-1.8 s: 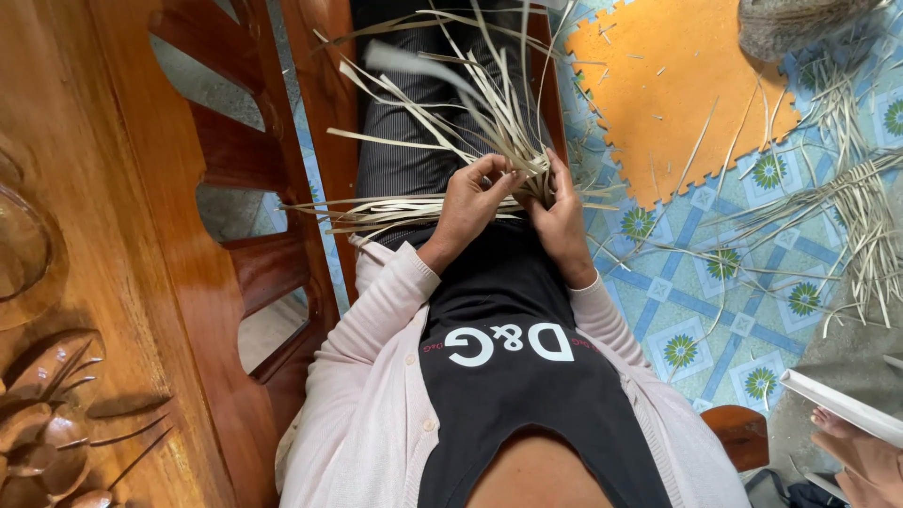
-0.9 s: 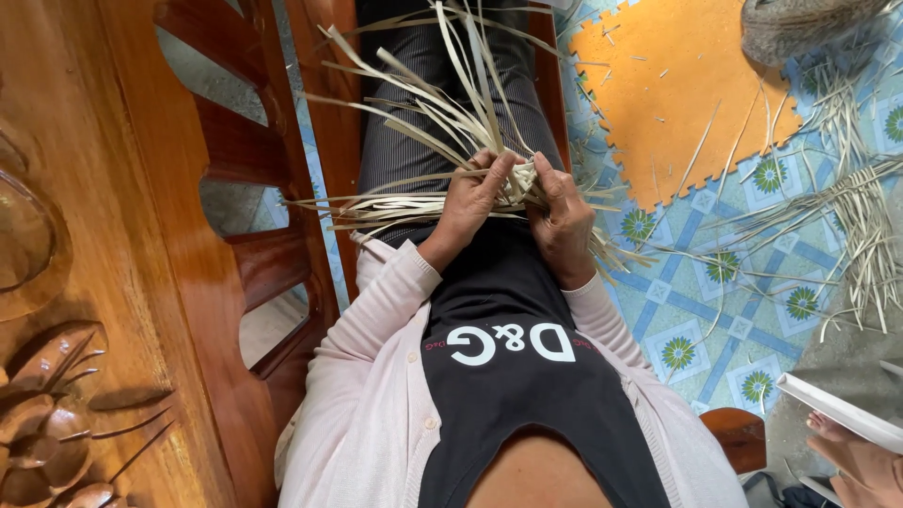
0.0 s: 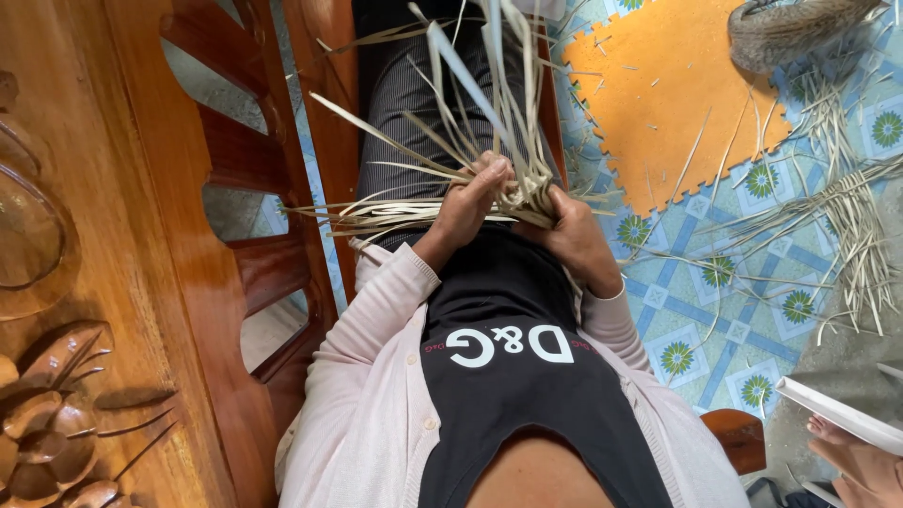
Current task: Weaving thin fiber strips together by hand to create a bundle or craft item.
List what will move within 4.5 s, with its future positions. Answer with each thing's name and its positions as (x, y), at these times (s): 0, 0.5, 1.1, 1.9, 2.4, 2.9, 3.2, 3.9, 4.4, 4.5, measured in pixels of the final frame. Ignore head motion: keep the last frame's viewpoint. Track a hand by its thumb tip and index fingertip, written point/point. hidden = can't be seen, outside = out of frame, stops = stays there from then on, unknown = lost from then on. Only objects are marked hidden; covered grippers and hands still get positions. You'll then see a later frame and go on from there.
small woven palm-strip basket with long loose ends: (526, 192) (535, 171) (524, 169) (506, 157) (490, 157) (484, 159) (489, 163) (511, 187) (526, 166) (524, 153)
left hand: (498, 164)/(504, 183) (506, 167)/(522, 141) (513, 151)/(515, 106) (481, 113)/(498, 131) (474, 100)/(493, 125) (460, 104)/(479, 136) (467, 111)/(476, 123) (493, 118)/(497, 165) (549, 149)/(545, 111) (517, 111)/(549, 98)
right hand: (502, 229)/(523, 202) (522, 195)/(555, 179) (541, 181)/(546, 161) (511, 141)/(527, 104) (490, 165)/(495, 156) (485, 164)/(484, 146) (479, 173)/(479, 153) (495, 199)/(501, 176) (533, 171)/(543, 151) (546, 167)/(549, 138)

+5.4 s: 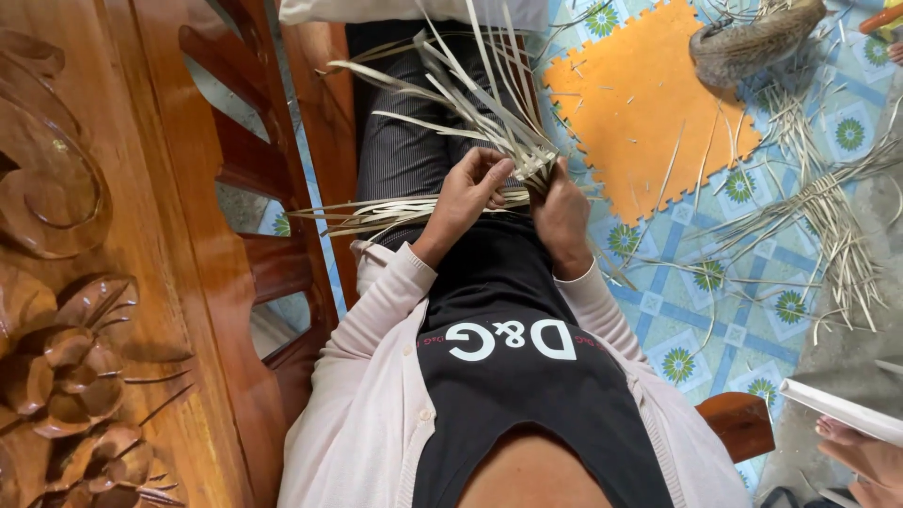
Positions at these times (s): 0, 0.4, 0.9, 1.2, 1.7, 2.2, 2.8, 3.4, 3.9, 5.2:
small woven palm-strip basket with long loose ends: (533, 167) (527, 166) (520, 172) (517, 179) (534, 170) (562, 167) (539, 180) (531, 185) stops
left hand: (509, 164)/(505, 160) (505, 163)/(498, 160) (505, 166)/(498, 175) (511, 170)/(499, 184) (495, 158)/(491, 125) (483, 170)/(496, 164) (531, 178)/(518, 181) (517, 163)/(519, 165) (509, 158)/(512, 151) (510, 159)/(514, 140)
right hand: (530, 189)/(557, 159) (544, 189)/(552, 163) (543, 189)/(544, 162) (536, 193)/(537, 163) (529, 189)/(543, 174) (559, 180)/(533, 184) (550, 176)/(551, 222) (527, 193)/(515, 219) (519, 210)/(527, 226) (520, 205)/(510, 213)

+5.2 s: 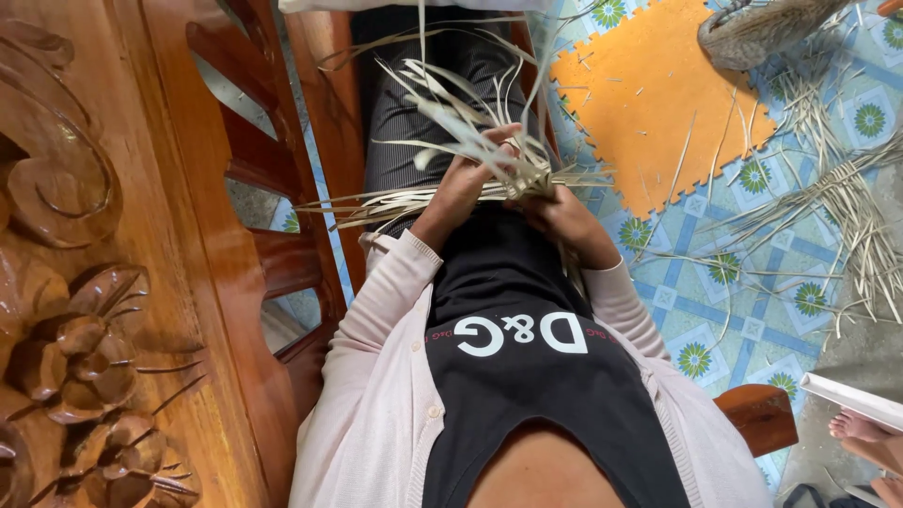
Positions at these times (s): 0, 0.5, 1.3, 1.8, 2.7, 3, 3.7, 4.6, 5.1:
small woven palm-strip basket with long loose ends: (526, 176) (540, 170) (525, 179) (537, 180) (515, 181) (549, 157) (491, 181) (448, 173) (467, 161)
left hand: (511, 149)/(515, 130) (530, 179)/(520, 161) (525, 167)/(523, 172) (522, 159)/(527, 160) (497, 164)/(506, 137) (513, 204)/(514, 145) (490, 144)/(482, 168) (431, 126)/(437, 166) (440, 124)/(460, 150)
right hand: (522, 195)/(512, 203) (526, 192)/(533, 217) (531, 197)/(536, 199) (566, 183)/(560, 154) (546, 186)/(534, 145) (559, 177)/(575, 139) (514, 183)/(500, 159) (786, 414)/(761, 394) (520, 220)/(510, 193)

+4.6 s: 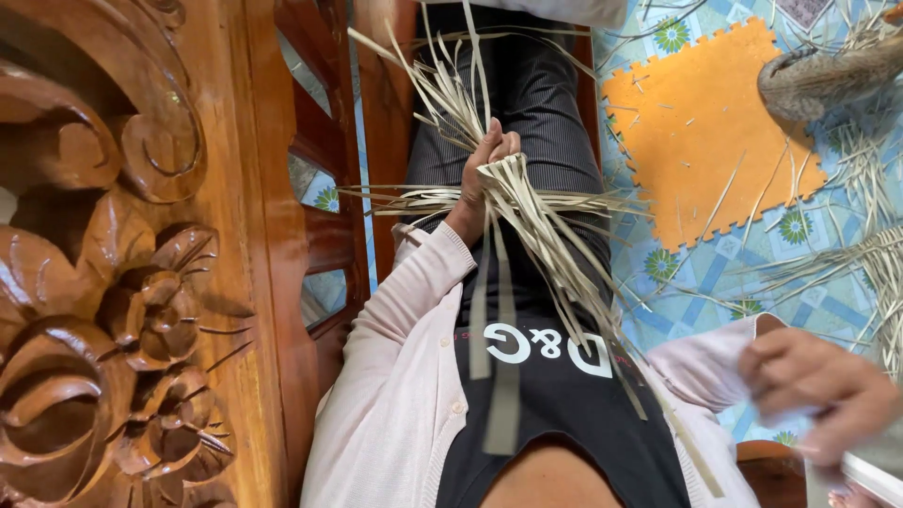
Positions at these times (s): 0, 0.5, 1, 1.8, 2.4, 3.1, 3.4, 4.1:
small woven palm-strip basket with long loose ends: (501, 171) (522, 162) (525, 159) (538, 186) (533, 181) (535, 187) (538, 190) (543, 183)
left hand: (493, 121)/(491, 162) (502, 120)/(518, 150) (515, 133)/(532, 143) (526, 137)/(541, 166) (511, 132)/(519, 168) (524, 138)/(528, 173) (526, 139)/(531, 180) (524, 161)/(532, 181)
right hand: (828, 475)/(805, 450) (568, 230)/(563, 201) (548, 223)/(539, 207) (544, 216)/(549, 212) (555, 215)/(554, 204) (549, 207)/(552, 208) (552, 208)/(552, 206) (559, 215)/(556, 207)

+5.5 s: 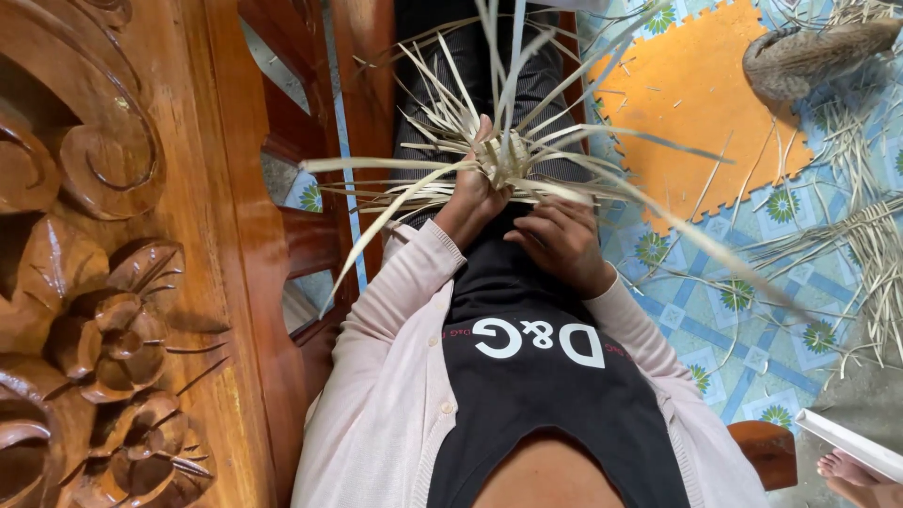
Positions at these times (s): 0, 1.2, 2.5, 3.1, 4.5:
small woven palm-strip basket with long loose ends: (502, 158) (497, 157) (482, 192) (523, 188) (528, 176)
left hand: (477, 111)/(494, 143) (491, 134)/(504, 141) (473, 124)/(483, 166) (516, 126)/(515, 170) (496, 125)/(516, 146)
right hand: (508, 230)/(515, 220) (512, 227)/(512, 225) (509, 223)/(496, 212) (531, 173)/(543, 145) (549, 187)/(548, 179)

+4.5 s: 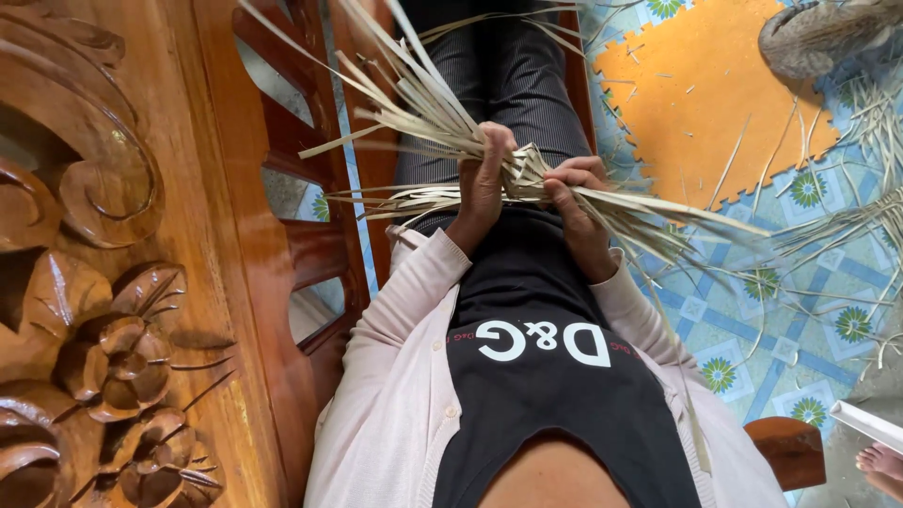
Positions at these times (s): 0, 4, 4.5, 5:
small woven palm-strip basket with long loose ends: (525, 174) (509, 179) (512, 179) (503, 174)
left hand: (490, 124)/(512, 144) (503, 134)/(536, 135) (509, 135)/(538, 135) (487, 126)/(516, 123)

